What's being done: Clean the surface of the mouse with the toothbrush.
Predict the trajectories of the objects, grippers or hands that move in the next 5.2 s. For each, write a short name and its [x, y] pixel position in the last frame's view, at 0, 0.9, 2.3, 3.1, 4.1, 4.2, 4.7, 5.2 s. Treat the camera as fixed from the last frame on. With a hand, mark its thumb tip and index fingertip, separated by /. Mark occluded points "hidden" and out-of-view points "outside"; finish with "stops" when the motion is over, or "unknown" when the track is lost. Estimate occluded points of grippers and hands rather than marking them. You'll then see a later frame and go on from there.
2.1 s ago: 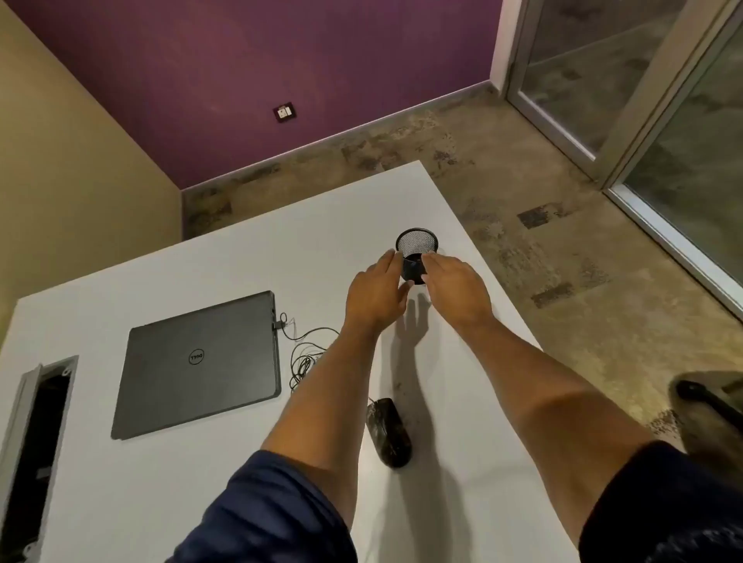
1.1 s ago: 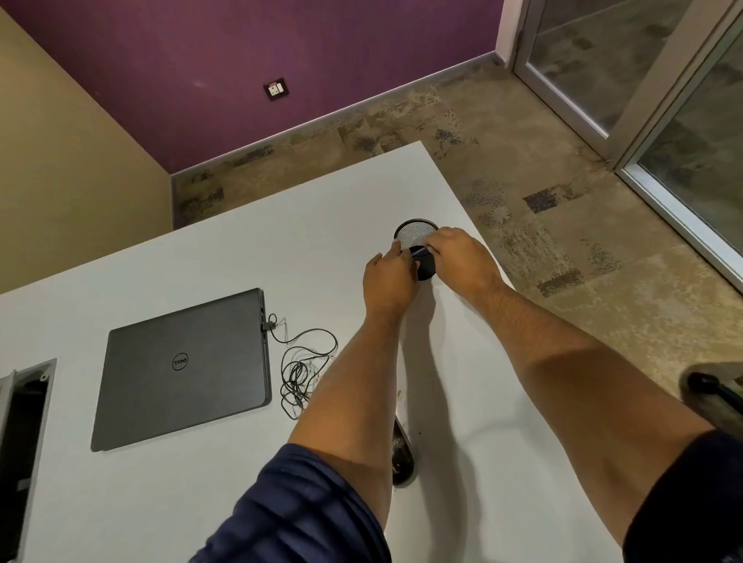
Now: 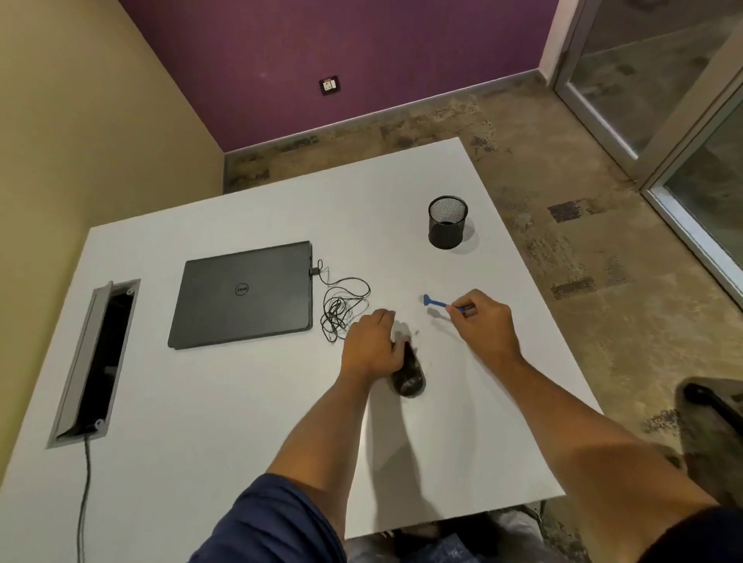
small blue toothbrush: [445, 305] [417, 370] [419, 363] [416, 341] [397, 340] [396, 338] [405, 329] [405, 332]
left hand: [403, 337]/[391, 315] [407, 405]/[378, 346] [409, 403]/[385, 349] [412, 401]/[378, 337] [411, 399]/[366, 331] stops
right hand: [452, 310]/[458, 311] [429, 379]/[431, 377] [433, 364]/[429, 365] [428, 341]/[422, 344] [410, 331]/[407, 335] [409, 327]/[405, 332] [418, 320]/[414, 324] [418, 321]/[415, 325]

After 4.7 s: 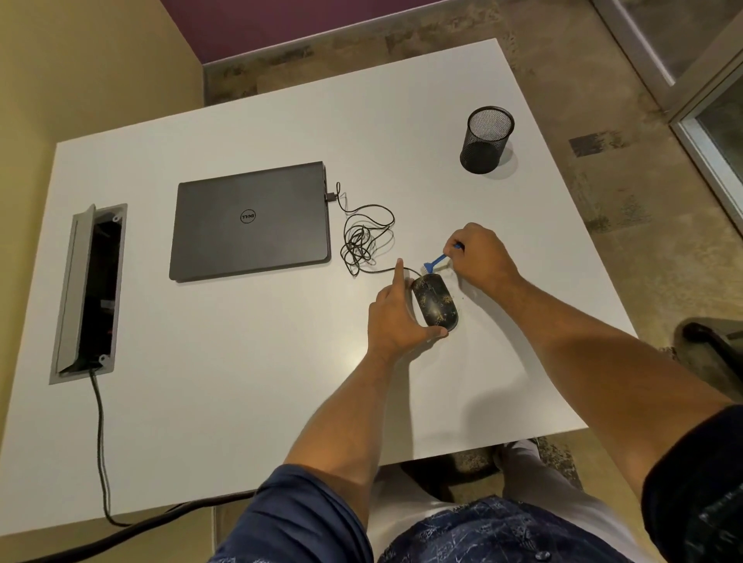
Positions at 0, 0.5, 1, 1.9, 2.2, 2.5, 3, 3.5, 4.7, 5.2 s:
small blue toothbrush: [440, 259] [440, 262] [439, 267] [438, 254] [438, 254] [438, 253] [433, 249] [459, 269] [484, 317] [480, 305]
right hand: [456, 249]/[450, 254] [456, 250]/[451, 255] [451, 254]/[446, 258] [447, 240]/[444, 246] [449, 242]/[446, 247] [448, 239]/[444, 244] [442, 235]/[439, 238] [473, 261]/[471, 265] [494, 317]/[491, 324] [490, 306]/[487, 313]

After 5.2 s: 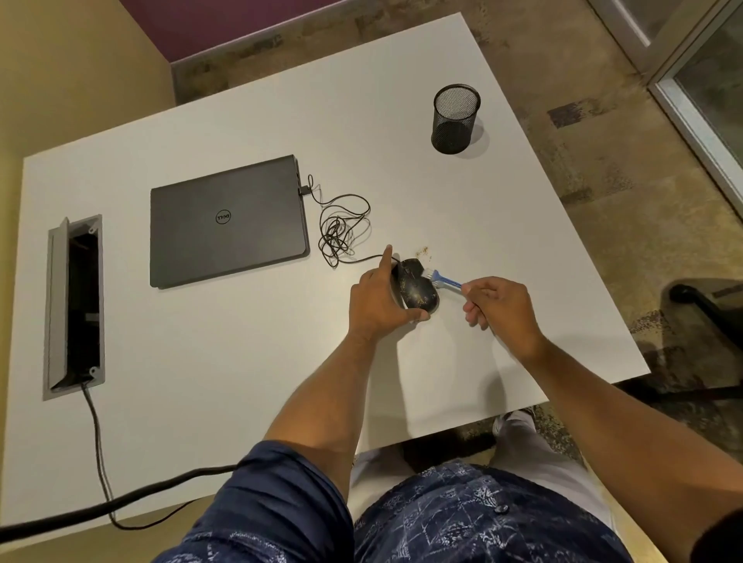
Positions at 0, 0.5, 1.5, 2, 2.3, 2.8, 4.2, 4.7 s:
small blue toothbrush: [456, 286] [446, 280] [436, 261] [454, 281] [451, 282] [461, 289] [470, 295] [455, 283]
right hand: [466, 285]/[464, 293] [455, 278]/[456, 287] [446, 255]/[448, 264] [467, 278]/[466, 282] [464, 279]/[463, 283] [470, 281]/[470, 283] [481, 290]/[479, 294] [468, 281]/[465, 283]

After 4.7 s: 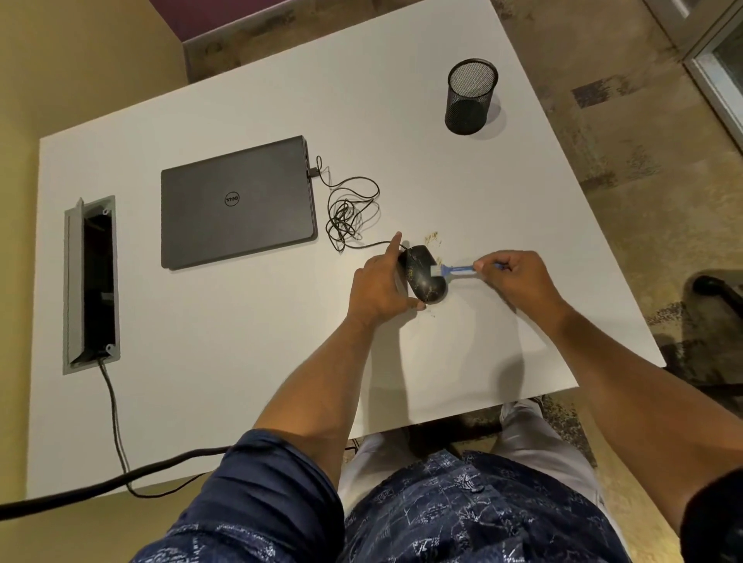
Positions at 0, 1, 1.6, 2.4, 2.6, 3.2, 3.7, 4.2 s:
small blue toothbrush: [464, 269] [464, 276] [474, 283] [449, 305] [456, 286] [440, 282] [435, 267] [430, 275]
left hand: [428, 308]/[395, 234] [420, 306]/[394, 236] [420, 305]/[395, 236] [411, 296]/[394, 236] [410, 295]/[394, 235] [393, 290]/[394, 236] stops
right hand: [478, 267]/[475, 269] [477, 273]/[474, 275] [489, 281]/[484, 284] [460, 297]/[457, 303] [470, 284]/[467, 287] [451, 279]/[449, 284] [445, 265]/[445, 276] [441, 270]/[441, 280]

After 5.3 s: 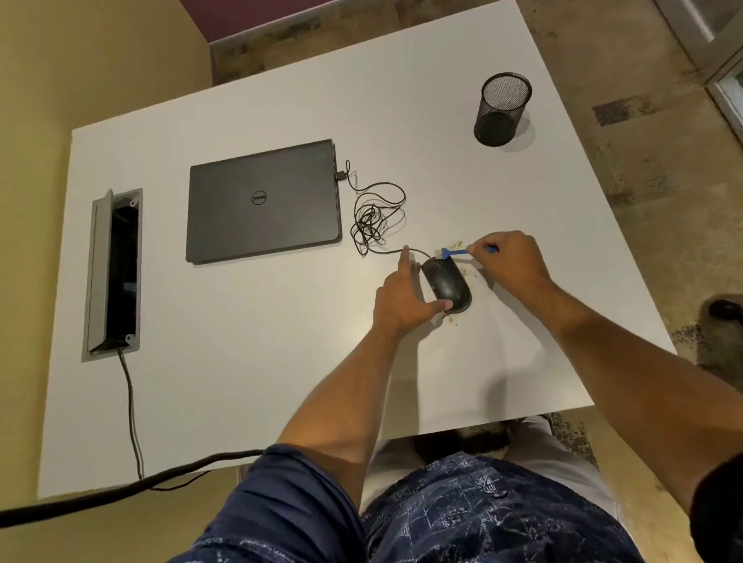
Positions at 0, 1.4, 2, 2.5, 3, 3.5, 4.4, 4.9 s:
small blue toothbrush: [463, 251] [466, 253] [473, 245] [457, 247] [448, 241] [450, 251] [446, 236] [444, 234]
right hand: [474, 246]/[474, 254] [477, 244]/[476, 248] [485, 237]/[483, 241] [468, 238]/[466, 240] [453, 228]/[455, 231] [453, 238]/[456, 242] [449, 224]/[454, 227] [452, 222]/[453, 225]

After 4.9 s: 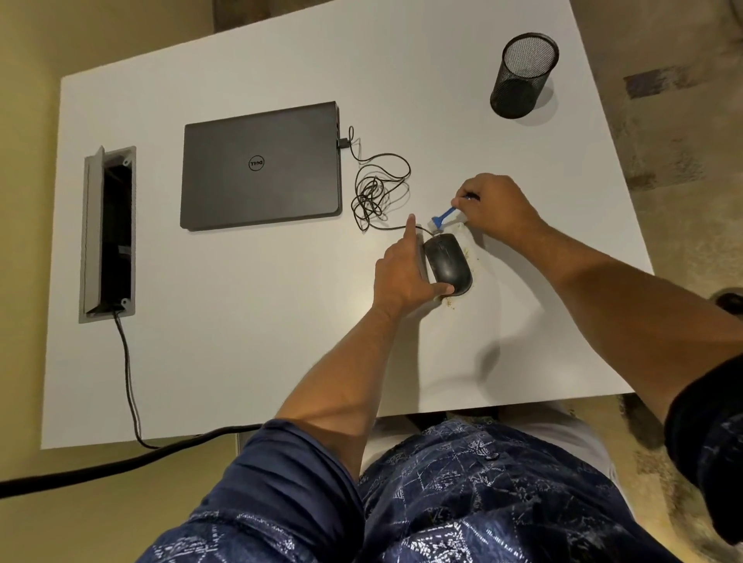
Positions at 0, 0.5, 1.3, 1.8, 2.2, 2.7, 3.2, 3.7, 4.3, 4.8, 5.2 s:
small blue toothbrush: [448, 212] [443, 228] [444, 220] [447, 237] [454, 218] [466, 261] [457, 296] [486, 285] [489, 289] [487, 296] [513, 289]
left hand: [454, 290]/[407, 219] [456, 301]/[467, 275] [457, 312]/[464, 281] [454, 314]/[464, 281] [458, 312]/[466, 279] [413, 251]/[426, 232] [423, 263]/[446, 243] [440, 265]/[447, 241] [456, 272]/[455, 243] [449, 284]/[466, 246] [449, 292]/[468, 253]
right hand: [458, 201]/[459, 204] [446, 218]/[449, 219] [448, 209]/[452, 210] [448, 227]/[452, 228] [457, 210]/[463, 213] [476, 259]/[476, 267] [461, 289]/[473, 303] [494, 280]/[495, 289] [494, 285]/[495, 286] [494, 291]/[493, 294] [520, 286]/[519, 292]

